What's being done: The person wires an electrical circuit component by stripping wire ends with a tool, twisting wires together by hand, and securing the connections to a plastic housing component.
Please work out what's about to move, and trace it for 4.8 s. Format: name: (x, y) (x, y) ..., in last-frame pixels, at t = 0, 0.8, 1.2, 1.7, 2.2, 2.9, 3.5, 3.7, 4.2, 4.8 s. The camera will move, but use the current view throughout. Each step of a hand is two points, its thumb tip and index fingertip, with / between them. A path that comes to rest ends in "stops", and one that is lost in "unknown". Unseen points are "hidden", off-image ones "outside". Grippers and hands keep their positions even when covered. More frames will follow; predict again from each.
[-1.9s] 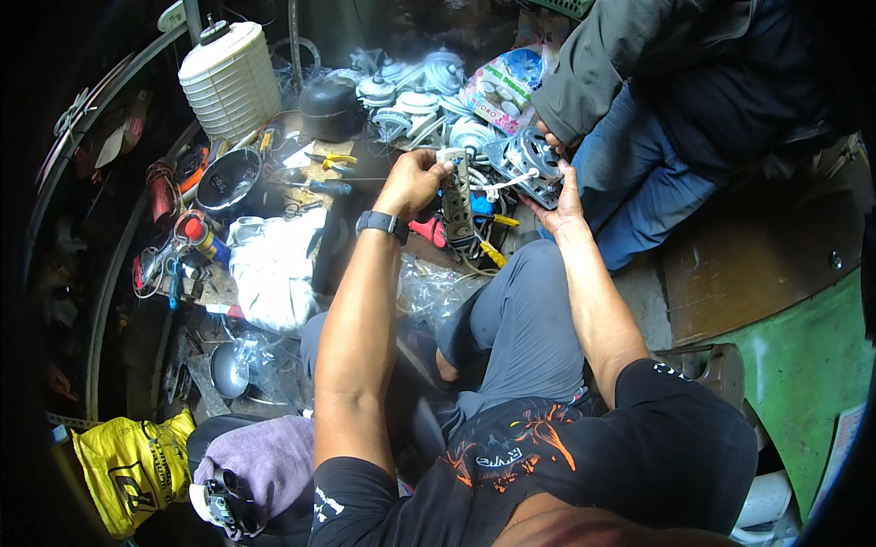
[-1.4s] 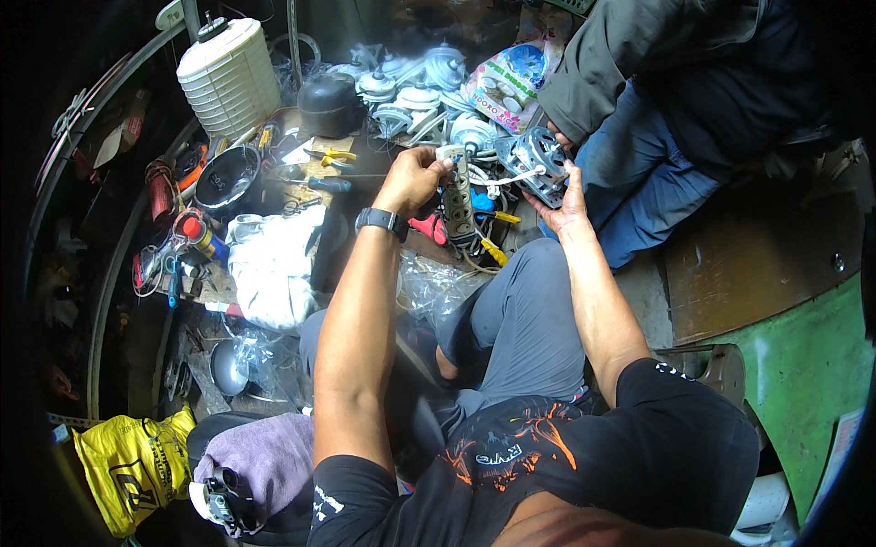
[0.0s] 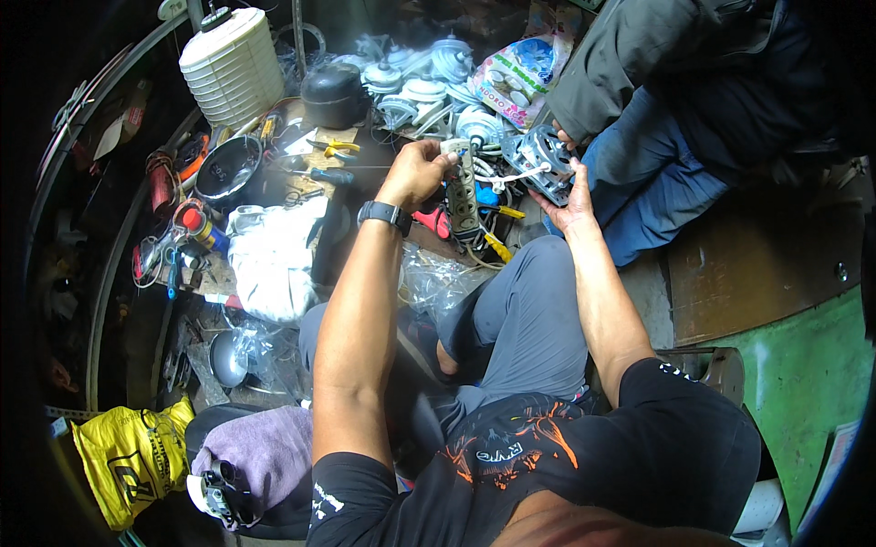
silver electric motor: (541, 161) (471, 158) (389, 177) (283, 238) (266, 250) stops
white power strip: (461, 189) (398, 202) (335, 245) (280, 311) (280, 316) (272, 305) stops
black capacitor with wires: hidden hidden (315, 270) (262, 334) stops
left hand: (456, 155)/(452, 156) (388, 171)/(383, 170) (306, 222)/(305, 218) (244, 299)/(244, 293) (247, 306)/(244, 298) (237, 294)/(236, 290) (228, 294)/(230, 294) (229, 298)/(231, 295) stops
right hand: (576, 157)/(556, 162) (512, 141)/(490, 146) (420, 149)/(401, 162) (298, 217)/(298, 230) (286, 239)/(283, 235) (282, 230)/(292, 223) (292, 219)/(300, 214) (296, 206)/(303, 206) (363, 270)/(364, 275) (299, 364)/(296, 370)

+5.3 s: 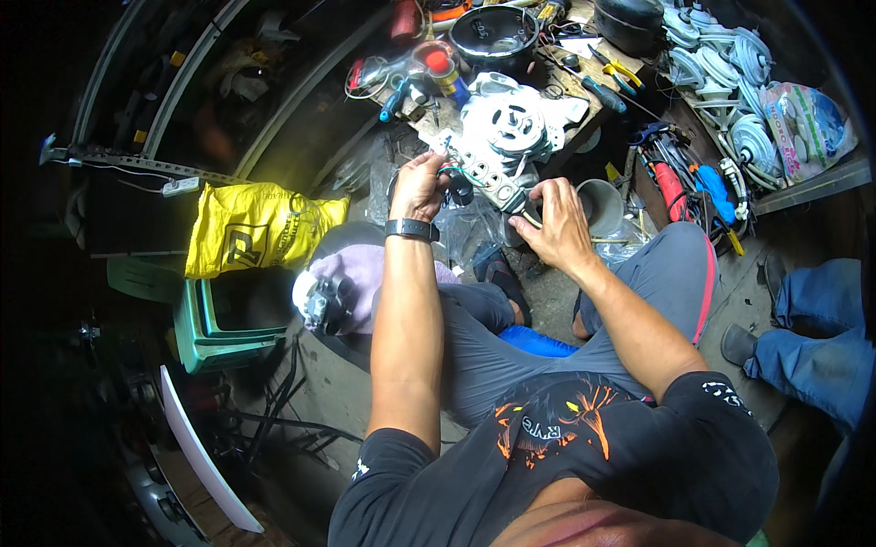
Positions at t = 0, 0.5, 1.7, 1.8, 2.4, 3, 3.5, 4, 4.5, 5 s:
silver electric motor: (511, 126) (511, 126) (501, 120) (500, 120) (503, 119) (533, 111) (493, 120) (495, 127) (503, 123) (503, 118)
white power strip: (486, 172) (486, 175) (480, 183) (480, 183) (482, 181) (477, 184) (473, 187) (476, 185) (484, 179) (484, 179)
left hand: (443, 152)/(443, 150) (446, 154)/(447, 153) (439, 159)/(440, 158) (438, 160)/(440, 158) (441, 156)/(443, 155) (462, 144)/(464, 140) (435, 156)/(440, 160) (441, 154)/(445, 154) stops
right hand: (519, 217)/(537, 191) (499, 220)/(517, 186) (498, 121)/(512, 93) (499, 122)/(513, 93) (500, 125)/(514, 92) (519, 119)/(511, 103) (484, 131)/(496, 99) (493, 124)/(510, 95) (503, 121)/(521, 91) (501, 122)/(518, 93)

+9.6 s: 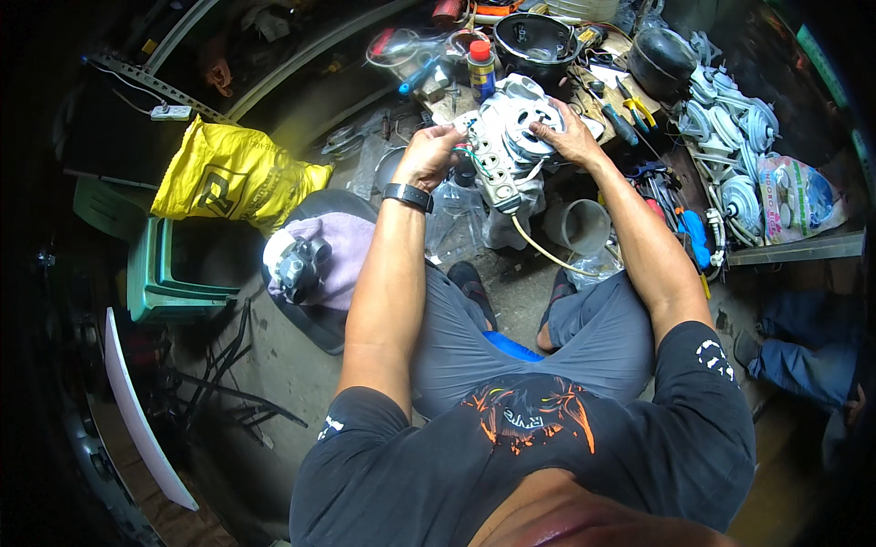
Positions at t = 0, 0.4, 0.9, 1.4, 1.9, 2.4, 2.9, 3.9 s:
white power strip: (493, 164) (492, 161) (492, 163) (502, 172) (510, 170) (522, 163) (521, 162) (652, 119)
black capacitor with wires: (464, 172) (464, 171) (464, 171) (469, 174) (474, 181) (474, 178) (472, 178) (453, 154)
left hand: (465, 131)/(467, 130) (463, 128)/(465, 128) (461, 128)/(464, 128) (467, 131)/(470, 131) (470, 136)/(473, 135) (468, 132)/(465, 133) (469, 131)/(469, 136) (424, 123)/(423, 113)
right hand: (530, 128)/(551, 101) (531, 136)/(551, 96) (589, 136)/(594, 123) (509, 229)/(521, 182) (506, 212)/(523, 177) (516, 205)/(533, 176) (515, 207)/(531, 174) (644, 155)/(653, 143)

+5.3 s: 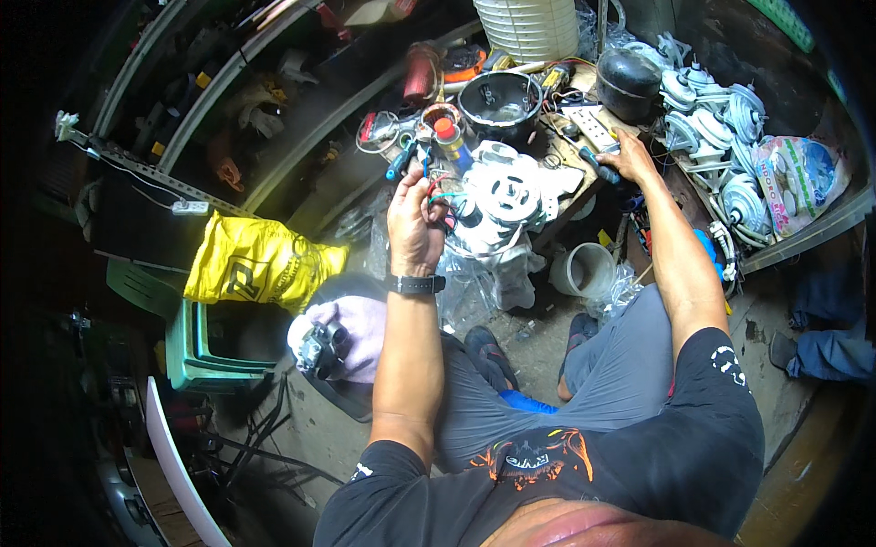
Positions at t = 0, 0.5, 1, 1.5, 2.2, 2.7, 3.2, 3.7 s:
black capacitor with wires: (446, 219) (448, 201) (503, 204) (561, 209) (590, 193) (603, 199) (587, 194) (578, 200)
left hand: (421, 180)/(418, 166) (422, 169)/(418, 157) (450, 171)/(448, 158) (437, 170)/(433, 158) (474, 175)/(473, 168) (459, 136)/(468, 135) (450, 124)/(456, 126) (437, 128)/(443, 131)
right hand: (598, 159)/(615, 127) (599, 149)/(609, 121) (500, 203)/(488, 193) (540, 173)/(528, 170) (586, 136)/(576, 151) (596, 134)/(587, 150) (571, 142)/(588, 148) (546, 170)/(576, 167)

